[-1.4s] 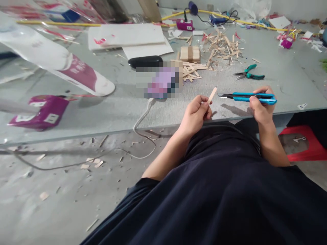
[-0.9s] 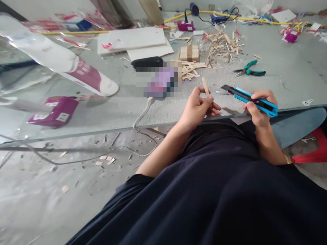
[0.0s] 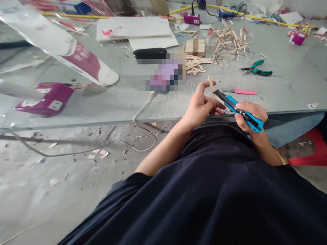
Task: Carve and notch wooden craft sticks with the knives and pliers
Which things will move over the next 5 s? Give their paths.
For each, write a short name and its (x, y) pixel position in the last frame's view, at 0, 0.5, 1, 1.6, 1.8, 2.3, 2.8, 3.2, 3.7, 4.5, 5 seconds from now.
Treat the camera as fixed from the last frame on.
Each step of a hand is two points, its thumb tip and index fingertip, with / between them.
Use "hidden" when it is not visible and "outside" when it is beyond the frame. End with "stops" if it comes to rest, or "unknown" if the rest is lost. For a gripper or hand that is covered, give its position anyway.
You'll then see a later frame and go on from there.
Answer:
blue utility knife: (239, 111) (237, 112) (239, 112) (242, 108) (242, 107) (242, 107) (238, 113) (236, 115) (243, 108) (268, 102) (271, 66)
wooden craft stick: (212, 88) (211, 88) (212, 89) (211, 89) (210, 89) (210, 88) (210, 88) (211, 89) (213, 90) (228, 109) (225, 107)
left hand: (218, 103)/(216, 85) (217, 102)/(216, 86) (220, 103)/(216, 88) (219, 103)/(215, 88) (219, 103)/(215, 88) (219, 102)/(215, 88) (216, 102)/(214, 87) (218, 103)/(216, 88) (220, 104)/(218, 89) (220, 108)/(223, 109) (216, 104)/(220, 106)
right hand: (234, 115)/(233, 107) (233, 116)/(230, 109) (233, 113)/(231, 108) (240, 109)/(239, 103) (240, 108)/(239, 102) (242, 105)/(239, 100) (234, 116)/(233, 109) (231, 116)/(228, 111) (241, 107)/(240, 102) (274, 103)/(269, 98) (292, 45)/(268, 60)

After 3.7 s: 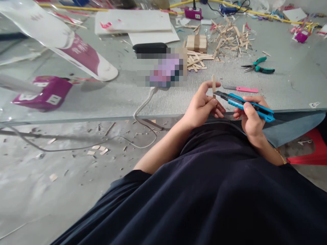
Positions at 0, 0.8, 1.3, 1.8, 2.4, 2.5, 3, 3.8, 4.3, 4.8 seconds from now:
blue utility knife: (244, 106) (270, 100) (275, 63) (258, 87) (256, 91) (255, 90) (256, 91) (255, 91) (256, 93) (258, 97)
wooden craft stick: (214, 87) (229, 107) (226, 105) stops
left hand: (222, 102)/(219, 87) (221, 106)/(224, 107) (217, 102)/(221, 104) (222, 117)/(216, 102) (220, 113)/(216, 105) stops
right hand: (243, 105)/(241, 100) (276, 101)/(271, 96) (298, 41)/(271, 57) (311, 71)/(258, 81) (301, 65)/(255, 89) (301, 68)/(255, 89) (303, 70)/(256, 90) (293, 57)/(259, 88) (298, 74)/(261, 87) (308, 100)/(261, 97)

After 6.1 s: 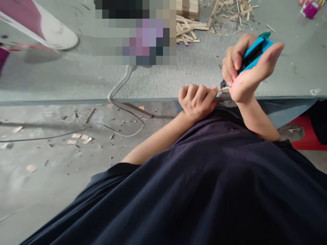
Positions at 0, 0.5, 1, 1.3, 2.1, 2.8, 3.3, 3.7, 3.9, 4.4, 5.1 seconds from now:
blue utility knife: (248, 62) (257, 81) (252, 86) (258, 85) (258, 81) (256, 83) (256, 86) (260, 84) (259, 82) (256, 82) (256, 81)
wooden craft stick: (222, 89) (222, 91) (220, 91) (220, 91) (220, 90) (216, 90) (217, 90) (220, 93) (219, 90) (217, 93) (218, 93)
left hand: (218, 99)/(213, 89) (219, 101)/(213, 89) (217, 101)/(210, 94) (215, 100)/(210, 94) (216, 99)/(210, 95) (214, 103)/(213, 89) (227, 108)/(218, 86) (219, 101)/(217, 98) (222, 102)/(220, 97) (217, 99)/(218, 100) (215, 100)/(215, 101)
right hand: (298, 31)/(238, 71) (312, 81)/(260, 82) (308, 73)/(263, 82) (314, 79)/(266, 85) (311, 81)/(263, 82) (308, 84)/(261, 83) (305, 93)/(259, 85) (309, 74)/(263, 82) (306, 71)/(263, 80) (299, 69)/(255, 79) (308, 69)/(255, 83)

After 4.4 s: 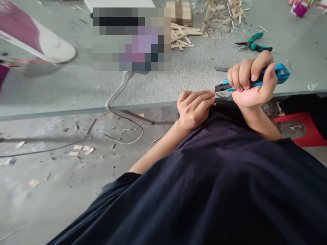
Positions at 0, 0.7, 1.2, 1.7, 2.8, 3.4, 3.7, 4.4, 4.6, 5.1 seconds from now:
blue utility knife: (252, 80) (252, 79) (248, 67) (250, 66) (249, 69) (249, 67) (252, 71) (253, 82) (253, 83) (250, 73)
right hand: (293, 64)/(251, 78) (303, 63)/(251, 81) (270, 9)/(242, 69) (283, 11)/(246, 64) (283, 38)/(255, 60) (270, 49)/(249, 63) (277, 43)/(257, 58) (256, 71)/(251, 82) (255, 72)/(251, 82) (260, 36)/(249, 75)

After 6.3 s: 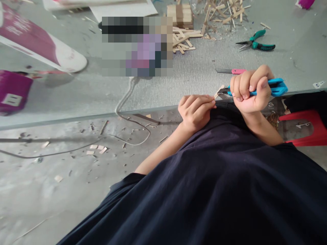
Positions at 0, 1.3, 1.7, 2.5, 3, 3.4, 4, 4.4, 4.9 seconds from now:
blue utility knife: (253, 89) (254, 88) (251, 92) (255, 119) (262, 117) (253, 112) (251, 101) (271, 70) (251, 76)
wooden craft stick: (218, 94) (218, 94) (218, 93) (221, 112) (220, 108) (218, 103) (220, 92) (214, 99) (212, 98)
left hand: (213, 103)/(215, 105) (214, 103)/(216, 104) (214, 102)/(216, 104) (203, 126)/(196, 124) (224, 111)/(222, 107) (218, 92)/(212, 107) (210, 84)/(208, 99) (208, 89)/(206, 92) (217, 110)/(203, 91)
right hand: (261, 74)/(248, 89) (263, 71)/(253, 88) (257, 83)/(247, 92) (226, 119)/(231, 109) (226, 116)/(229, 110) (219, 113)/(222, 105) (225, 100)/(228, 87) (280, 58)/(279, 48) (255, 71)/(247, 73)

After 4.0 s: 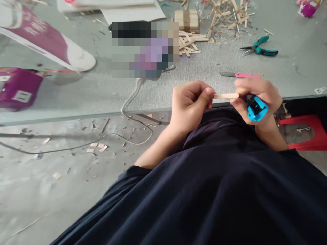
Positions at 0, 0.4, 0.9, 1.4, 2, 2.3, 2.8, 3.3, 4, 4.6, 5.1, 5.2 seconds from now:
blue utility knife: (256, 106) (276, 77) (256, 82) (250, 86) (248, 88) (249, 91) (250, 88) (247, 88) (248, 86) (257, 88) (248, 90) (247, 91)
wooden craft stick: (225, 96) (217, 102) (216, 101) (217, 100) stops
left hand: (216, 88)/(213, 102) (212, 92)/(210, 95) (220, 112)/(208, 94) (207, 103)/(206, 93) (207, 103)/(206, 93) (209, 102)/(207, 93) (208, 100)/(207, 91) (211, 101)/(208, 92) (213, 103)/(208, 92) (216, 104)/(209, 92) (214, 102)/(209, 93) (214, 101)/(209, 93)
right hand: (230, 103)/(234, 92) (285, 67)/(284, 57) (261, 78)/(252, 79) (257, 73)/(249, 89) (256, 85)/(250, 94) (253, 96)/(250, 96) (238, 83)/(245, 93) (221, 87)/(242, 92) (234, 83)/(247, 92) (247, 75)/(249, 89) (246, 79)/(250, 94) (244, 79)/(249, 94)

